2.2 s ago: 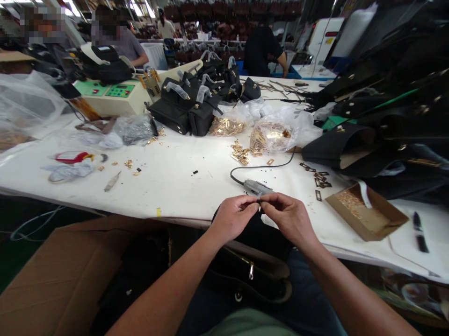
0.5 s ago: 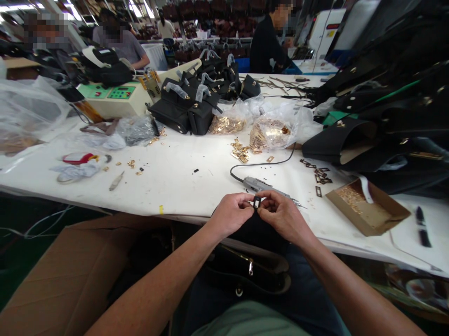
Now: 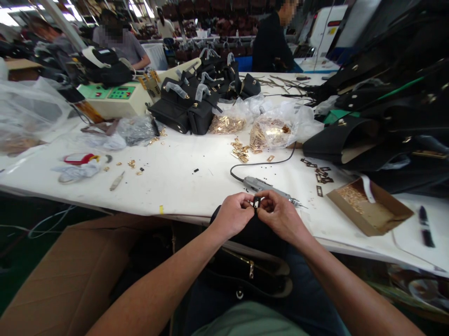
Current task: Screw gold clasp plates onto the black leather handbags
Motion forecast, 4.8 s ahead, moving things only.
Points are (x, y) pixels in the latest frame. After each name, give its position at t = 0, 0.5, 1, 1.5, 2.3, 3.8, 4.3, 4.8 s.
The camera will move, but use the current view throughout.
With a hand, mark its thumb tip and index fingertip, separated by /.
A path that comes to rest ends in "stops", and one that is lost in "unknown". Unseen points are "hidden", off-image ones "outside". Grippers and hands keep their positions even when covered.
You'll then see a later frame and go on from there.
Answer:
black leather handbag: (251, 258) (252, 259) (250, 285) (254, 268) (252, 264) (252, 263) (255, 264) (256, 262)
gold clasp piece: (256, 203) (257, 204) (252, 225) (256, 214) stops
left hand: (251, 211)/(258, 204) (252, 213)/(257, 204) (248, 229)/(250, 220) (251, 230)/(254, 227) (254, 229)/(256, 223) (253, 229)/(251, 226) (253, 229)/(254, 225) (250, 226)/(257, 220)
right hand: (260, 211)/(255, 200) (261, 209)/(255, 202) (259, 224)/(253, 221) (260, 214)/(254, 212) (257, 210)/(256, 207) (258, 217)/(257, 213) (259, 216)/(256, 210) (257, 214)/(252, 209)

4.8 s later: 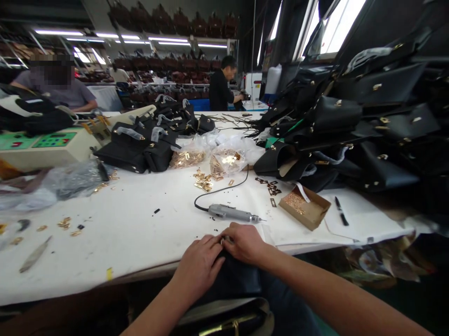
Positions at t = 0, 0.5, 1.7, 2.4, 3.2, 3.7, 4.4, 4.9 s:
black leather handbag: (230, 299) (231, 292) (224, 302) (225, 301) (224, 301) (225, 299) (224, 294) (223, 291)
rectangular clasp backing plate: (273, 202) (273, 201) (223, 240) (227, 239) (222, 239) (222, 242) (223, 240) (222, 238)
right hand: (225, 242)/(221, 238) (275, 202)/(271, 198) (225, 242)/(221, 246) (228, 243)/(225, 237) (224, 235)/(225, 239) (223, 236)/(224, 240) (228, 234)/(226, 238) (227, 235)/(226, 240)

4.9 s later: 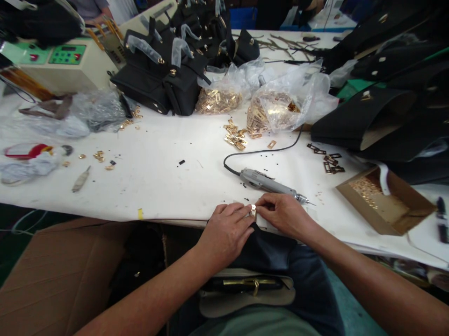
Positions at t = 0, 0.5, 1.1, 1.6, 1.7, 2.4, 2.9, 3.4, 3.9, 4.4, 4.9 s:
gray electric screwdriver: (269, 185) (269, 185) (289, 162) (387, 169) (385, 170) (340, 178) (301, 187) (302, 187) (301, 187) (302, 187) (310, 175)
left hand: (253, 229)/(258, 218) (253, 232)/(259, 217) (254, 229)/(260, 219) (256, 230)/(261, 218) (256, 229)/(261, 218) (264, 239)/(260, 221) (266, 239)/(260, 223) (262, 234)/(258, 223) (262, 235)/(259, 225) stops
right hand: (259, 208)/(256, 212) (259, 207)/(256, 209) (298, 177)/(291, 171) (362, 163)/(355, 169) (359, 163)/(354, 171) (319, 169)/(318, 176) (281, 179)/(285, 185) (281, 178)/(285, 186) (279, 180)/(284, 186) (279, 181)/(284, 186) (283, 170)/(288, 175)

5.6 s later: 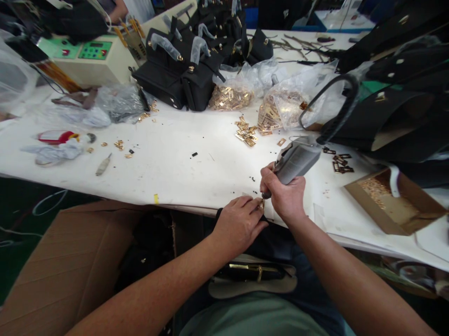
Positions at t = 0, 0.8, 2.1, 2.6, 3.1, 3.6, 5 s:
black leather handbag: (255, 254) (263, 255) (271, 253) (267, 256) (262, 258) stops
gray electric screwdriver: (290, 166) (320, 157) (403, 161) (368, 176) (326, 182) (327, 184) (314, 175)
left hand: (267, 225)/(265, 211) (261, 217)/(267, 208) (267, 233)/(270, 215) (268, 226)/(271, 210) (269, 228)/(271, 219) (271, 227)/(271, 221) (268, 227)/(268, 224)
right hand: (263, 169)/(264, 177) (293, 160)/(287, 163) (371, 152)/(364, 160) (342, 166)/(336, 178) (299, 176)/(298, 183) (299, 179)/(298, 187) (285, 172)/(286, 178)

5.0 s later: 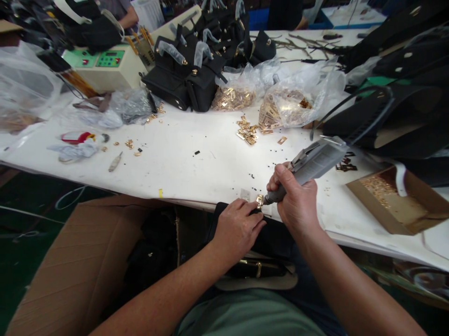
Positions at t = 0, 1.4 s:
gray electric screwdriver: (305, 169) (290, 158)
right hand: (277, 166)/(280, 173) (266, 158)/(263, 164)

